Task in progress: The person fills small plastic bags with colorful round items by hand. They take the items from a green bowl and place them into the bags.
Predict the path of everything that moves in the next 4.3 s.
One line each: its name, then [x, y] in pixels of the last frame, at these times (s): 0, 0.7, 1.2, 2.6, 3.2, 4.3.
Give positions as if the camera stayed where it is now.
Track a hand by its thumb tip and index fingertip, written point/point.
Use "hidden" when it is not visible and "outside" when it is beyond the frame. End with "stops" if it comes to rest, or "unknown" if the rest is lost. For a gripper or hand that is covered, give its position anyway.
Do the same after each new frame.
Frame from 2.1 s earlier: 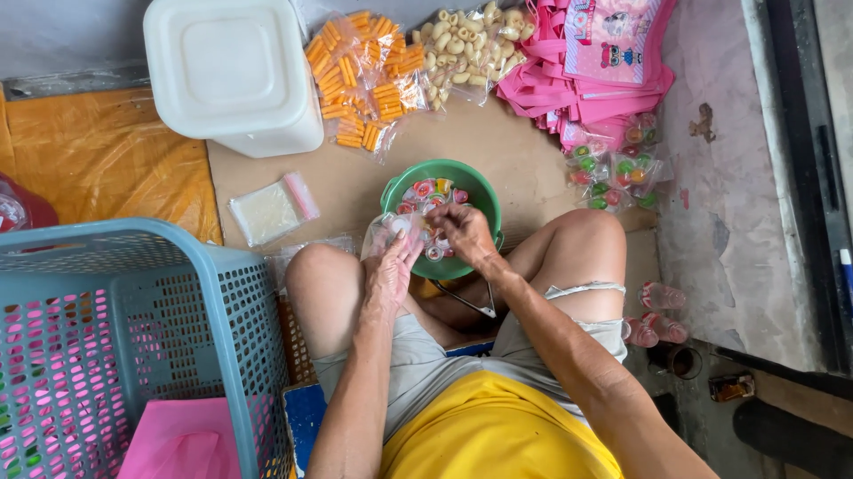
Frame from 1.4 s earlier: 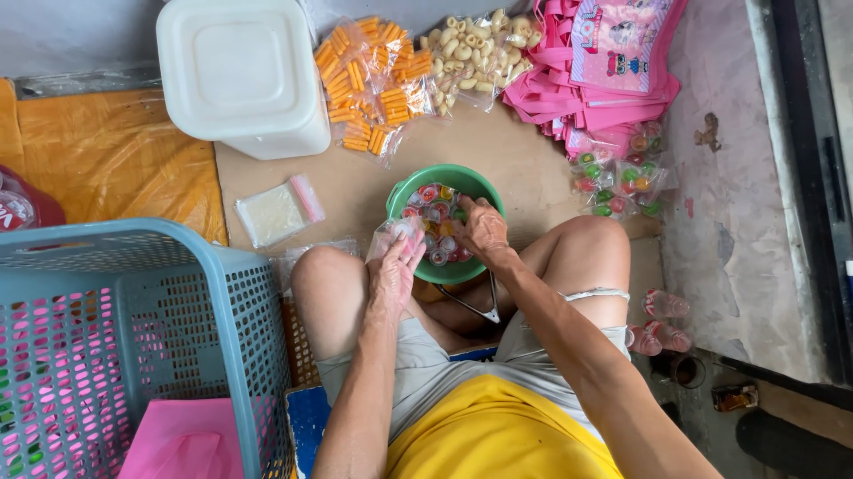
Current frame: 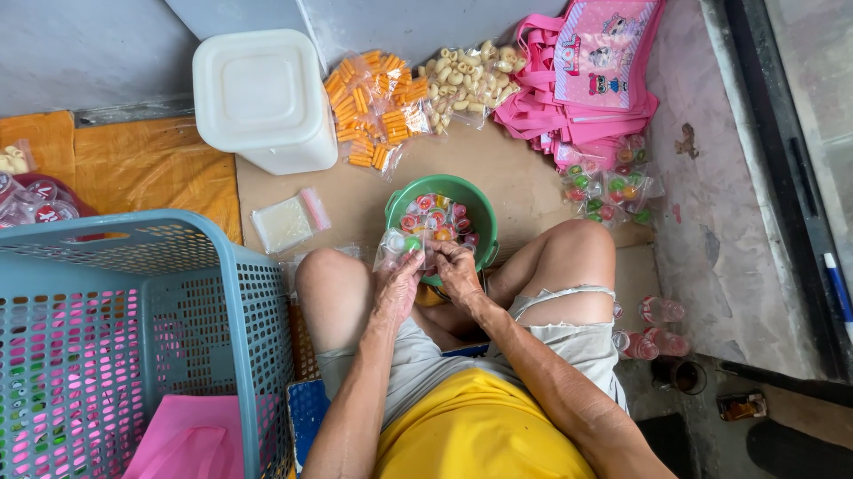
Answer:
clear zip bag: [401, 250] [401, 248] [398, 250] [429, 272] [430, 272] [434, 281]
green jelly cup: [412, 245] [413, 242] [407, 242] [423, 267] [421, 268] [430, 272]
left hand: [427, 247]/[412, 231] [425, 249]/[402, 237] [427, 251]/[416, 241] [426, 244]/[427, 253] [421, 247]/[422, 255] [432, 250]/[433, 256]
right hand: [433, 253]/[423, 243] [427, 260]/[418, 262] [424, 259]/[418, 247] [453, 247]/[458, 237] [452, 249]/[460, 237] [442, 254]/[452, 240]

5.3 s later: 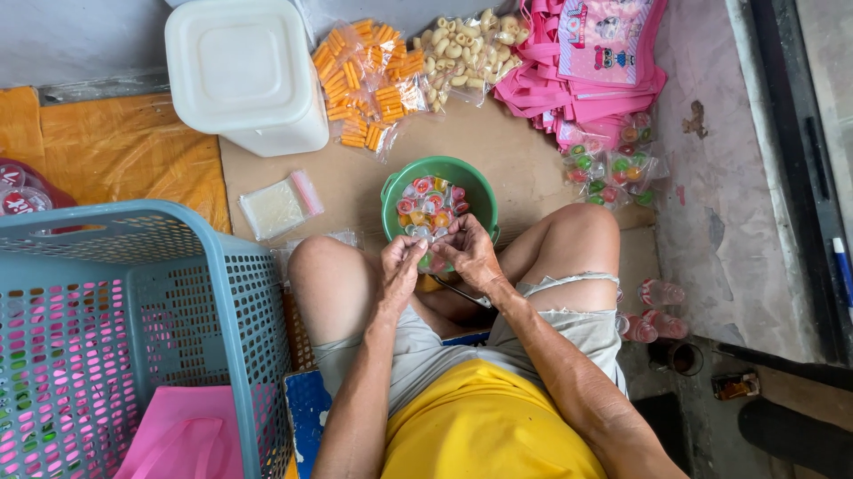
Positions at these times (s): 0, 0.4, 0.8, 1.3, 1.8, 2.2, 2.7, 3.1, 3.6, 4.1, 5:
clear zip bag: [431, 257] [429, 258] [433, 264] [437, 259] [507, 203] [607, 150] stops
clear zip bag: hidden hidden hidden hidden hidden hidden hidden [283, 258] [429, 281] [424, 262] [392, 225]
green jelly cup: [424, 263] [420, 265] [425, 268] [427, 263] [508, 200] hidden hidden hidden hidden hidden hidden
left hand: [425, 240]/[426, 242] [416, 233]/[422, 236] [426, 237]/[425, 244] [418, 229]/[425, 241] [398, 225]/[393, 220] [270, 224]/[263, 214] [317, 270]/[308, 253] [280, 274]/[279, 264] [425, 275]/[426, 265] [452, 272]/[443, 259] [406, 214]/[396, 215]
right hand: [431, 250]/[446, 233] [437, 245]/[451, 230] [447, 247]/[460, 232] [467, 222]/[469, 225] [522, 191]/[529, 189] [626, 206]/[631, 209] [607, 198]/[615, 202] [602, 197]/[622, 192] [425, 273]/[421, 249] [445, 270]/[459, 261] [467, 229]/[467, 234]

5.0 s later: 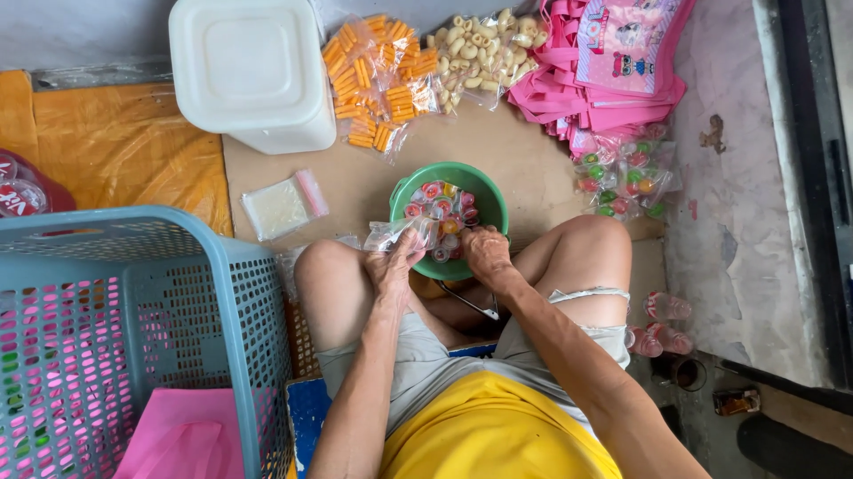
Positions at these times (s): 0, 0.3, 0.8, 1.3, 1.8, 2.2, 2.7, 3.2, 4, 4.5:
clear zip bag: [399, 237] [400, 239] [403, 243] [392, 233] [397, 234] [405, 238] [408, 245] [409, 241] [414, 244] [419, 244]
pale pink jelly cup: hidden [454, 236] [428, 243] [410, 229] [412, 229] [410, 230] [407, 236] [407, 231] [412, 235] [416, 236]
orange jelly cup: hidden hidden hidden hidden [448, 225] [427, 240] [419, 244] [411, 249] [412, 258] [422, 258]
left hand: [414, 227]/[402, 227] [417, 230]/[404, 228] [430, 237]/[416, 225] [420, 234]/[405, 221] [420, 230]/[401, 217] [428, 240]/[417, 224] [418, 247]/[407, 233] [403, 235]/[404, 226] [408, 241]/[404, 232] [417, 247]/[413, 236]
right hand: [472, 238]/[472, 244] [448, 231]/[465, 225] [432, 249]/[434, 236] [444, 230]/[447, 220] [441, 227]/[453, 214] [436, 243]/[432, 228] [438, 254]/[425, 243] [479, 239]/[471, 238] [444, 248]/[445, 240] [450, 255]/[445, 249]

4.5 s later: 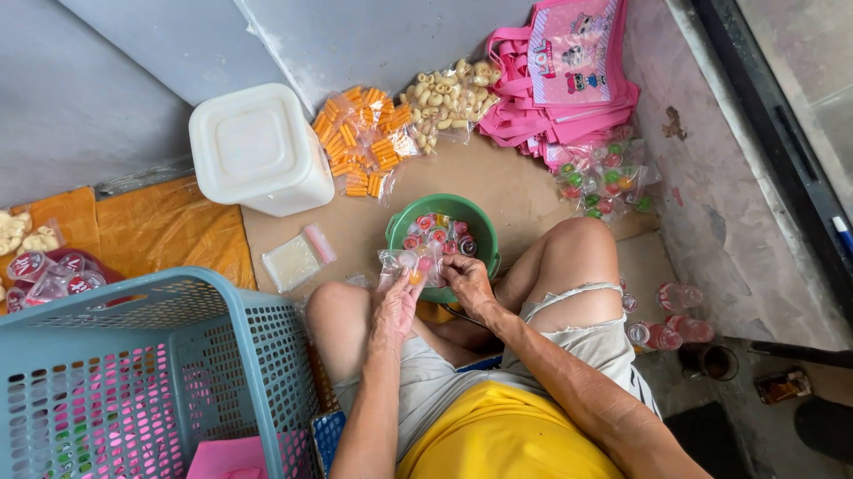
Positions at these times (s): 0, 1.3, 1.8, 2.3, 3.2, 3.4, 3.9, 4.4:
clear zip bag: [411, 266] [441, 293] [433, 286] [435, 289] [439, 293] [437, 293] [437, 285] [437, 282]
orange jelly cup: [414, 278] [448, 300] [446, 295] [444, 291] [448, 297] [448, 296] [443, 290] [443, 288]
red jelly cup: [425, 263] [435, 293] [424, 286] [426, 287] [433, 291] [435, 296] [432, 291] [428, 291]
left hand: [409, 270]/[405, 260] [435, 274]/[434, 272] [417, 266]/[424, 273] [421, 269]/[427, 277] [427, 270]/[432, 280] [443, 271]/[440, 270] [429, 271]/[432, 272] [420, 270]/[420, 271]
right hand: [439, 271]/[434, 267] [445, 273]/[448, 250] [449, 264]/[456, 251] [444, 267]/[454, 256] [440, 272]/[451, 258] [443, 273]/[452, 260] [448, 273]/[456, 259] [448, 270]/[458, 255]

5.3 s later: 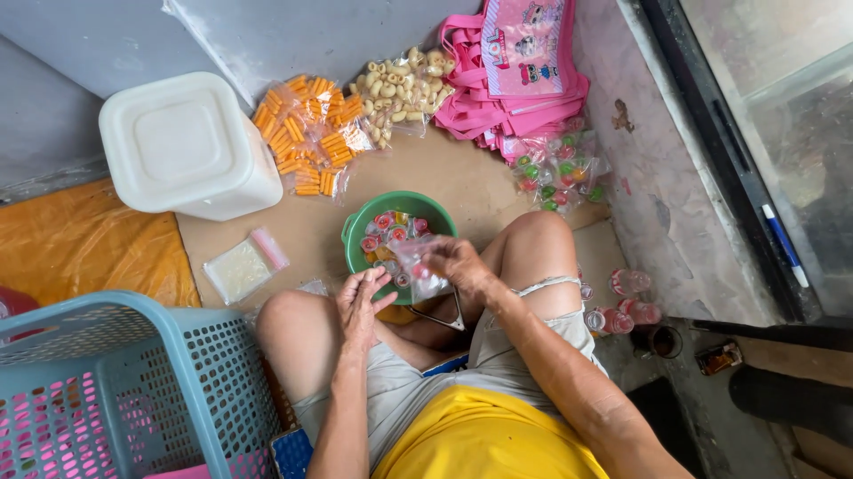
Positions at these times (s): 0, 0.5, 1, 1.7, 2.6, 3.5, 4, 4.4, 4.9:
clear zip bag: [421, 266] [570, 160] stops
clear zip bag: hidden hidden hidden hidden hidden hidden hidden [284, 255] [378, 283]
stack of empty clear bags: [269, 302] [269, 302] [260, 312] [250, 324] [265, 280] [273, 285] stops
left hand: [370, 271]/[380, 268] [229, 285]/[232, 279] [284, 300]/[288, 303] [269, 336]/[264, 337] [259, 293]/[243, 290] [251, 286]/[223, 277] [288, 283]/[271, 275] [273, 257]/[273, 260] [358, 269]/[358, 270]
right hand: [418, 259]/[416, 254] [605, 215]/[609, 215] [578, 226]/[582, 227] [573, 226]/[575, 229] [573, 224]/[575, 232] [475, 240]/[480, 222] [470, 246]/[475, 227] [467, 244]/[470, 227] [402, 275]/[399, 264]

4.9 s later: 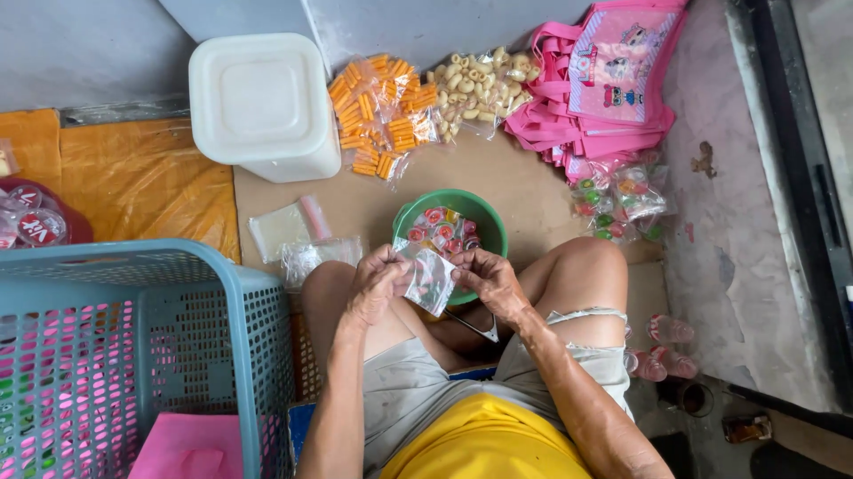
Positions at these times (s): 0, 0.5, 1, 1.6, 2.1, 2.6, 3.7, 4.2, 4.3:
clear zip bag: [428, 278] [410, 279] [398, 273] [401, 268] [404, 267] [407, 265] [393, 253] [400, 260] [400, 262]
red jelly cup: hidden hidden hidden hidden [438, 268] [427, 260] [403, 245] [407, 252] [407, 252]
green jelly cup: hidden hidden hidden hidden hidden hidden [443, 234] [431, 259] [427, 262]
left hand: [415, 261]/[413, 261] [431, 277]/[417, 271] [410, 258]/[405, 266] [406, 250]/[404, 258] [421, 257]/[413, 256] [439, 267]/[418, 249] [399, 247]/[397, 240] [406, 253]/[406, 249] [408, 254]/[406, 249]
right hand: [451, 274]/[450, 263] [467, 271]/[465, 266] [425, 230]/[429, 219] [448, 246]/[451, 234] [433, 279]/[434, 259] [433, 275]/[434, 270] [432, 241]/[450, 229] [429, 275]/[425, 252] [430, 273]/[426, 253]

